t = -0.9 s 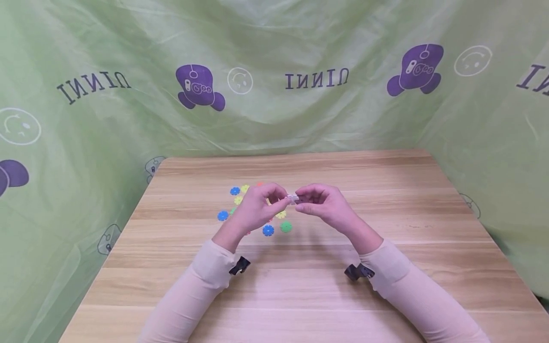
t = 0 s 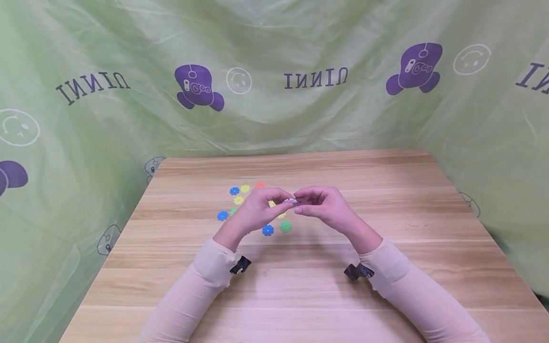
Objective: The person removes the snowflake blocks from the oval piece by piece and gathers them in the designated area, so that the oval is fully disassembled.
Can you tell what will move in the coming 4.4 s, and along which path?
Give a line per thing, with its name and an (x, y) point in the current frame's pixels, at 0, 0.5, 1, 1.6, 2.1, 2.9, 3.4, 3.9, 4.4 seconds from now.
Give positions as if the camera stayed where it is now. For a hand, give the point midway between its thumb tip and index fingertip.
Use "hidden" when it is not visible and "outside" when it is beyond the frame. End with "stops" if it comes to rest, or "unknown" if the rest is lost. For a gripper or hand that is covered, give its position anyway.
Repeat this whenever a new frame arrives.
left hand: (294, 206) (294, 206) (294, 206) (293, 205) (291, 195) (291, 198) (290, 201) (285, 193) (292, 191)

